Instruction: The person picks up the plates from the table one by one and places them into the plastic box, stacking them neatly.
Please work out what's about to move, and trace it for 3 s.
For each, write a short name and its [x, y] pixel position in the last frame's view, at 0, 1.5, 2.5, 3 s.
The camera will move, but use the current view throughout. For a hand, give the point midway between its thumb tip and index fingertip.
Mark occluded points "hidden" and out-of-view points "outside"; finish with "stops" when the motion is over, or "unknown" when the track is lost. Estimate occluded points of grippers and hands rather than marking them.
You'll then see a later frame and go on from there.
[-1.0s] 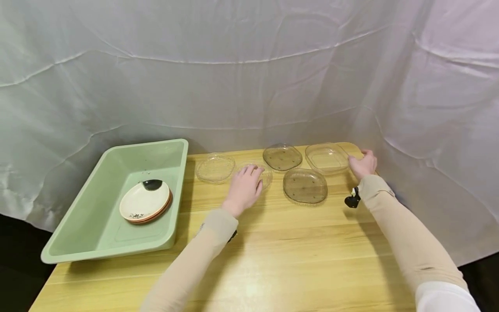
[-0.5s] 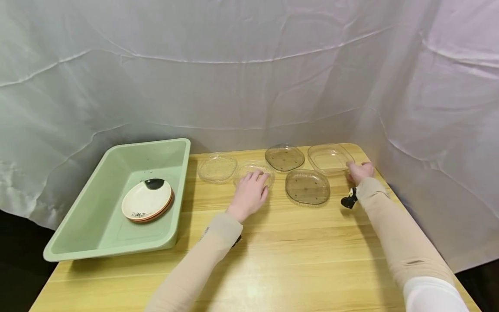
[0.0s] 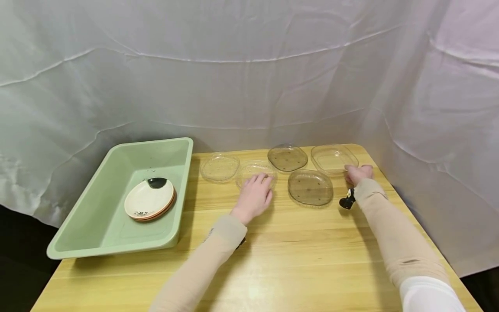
clear smooth plate: [334, 159] [336, 161] [337, 160] [325, 152]
right hand: [356, 166] [349, 171] [354, 166] [344, 157]

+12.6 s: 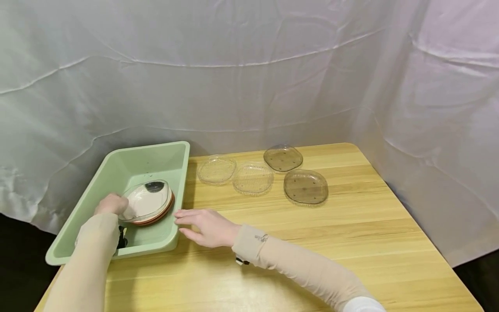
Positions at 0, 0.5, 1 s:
right hand: [179, 226] [209, 206] [248, 181]

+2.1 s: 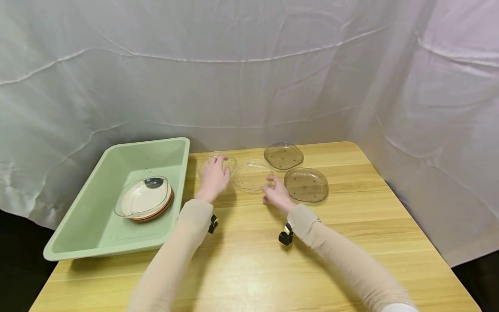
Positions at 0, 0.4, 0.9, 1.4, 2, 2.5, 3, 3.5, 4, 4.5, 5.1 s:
clear ribbed plate: [253, 176] [253, 175] [256, 179] [257, 186] [260, 195] [261, 195] [260, 195] [262, 197] [263, 200] [261, 201] [263, 195]

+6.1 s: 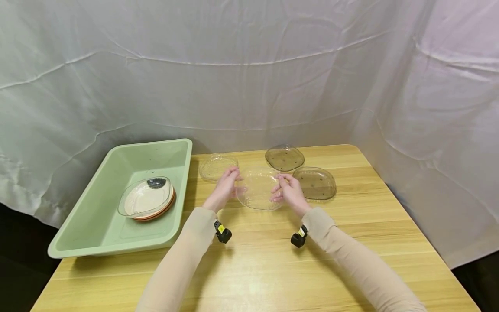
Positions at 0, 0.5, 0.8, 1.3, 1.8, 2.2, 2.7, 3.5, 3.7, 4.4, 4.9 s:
clear ribbed plate: [260, 189] [255, 188] [255, 188] [252, 186] [246, 181] [241, 174] [226, 166] [189, 163] [176, 165] [150, 178] [145, 190]
left hand: [240, 169] [244, 175] [244, 177] [241, 176] [234, 171] [227, 164] [211, 156] [174, 158] [162, 160] [134, 173] [129, 181]
right hand: [278, 177] [274, 176] [272, 177] [271, 175] [269, 173] [265, 172] [253, 172] [217, 184] [205, 190] [178, 216] [179, 218]

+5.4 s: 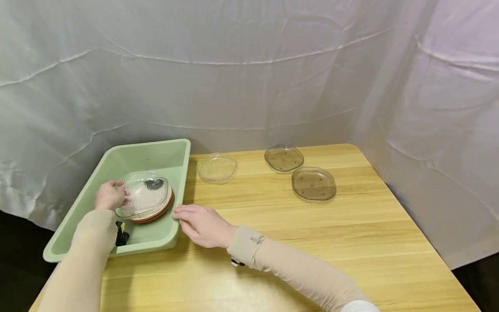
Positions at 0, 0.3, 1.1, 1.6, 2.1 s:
left hand: [125, 184] [121, 184] [121, 196] [120, 192] [137, 168]
right hand: [178, 219] [178, 219] [179, 219] [181, 219] [200, 205]

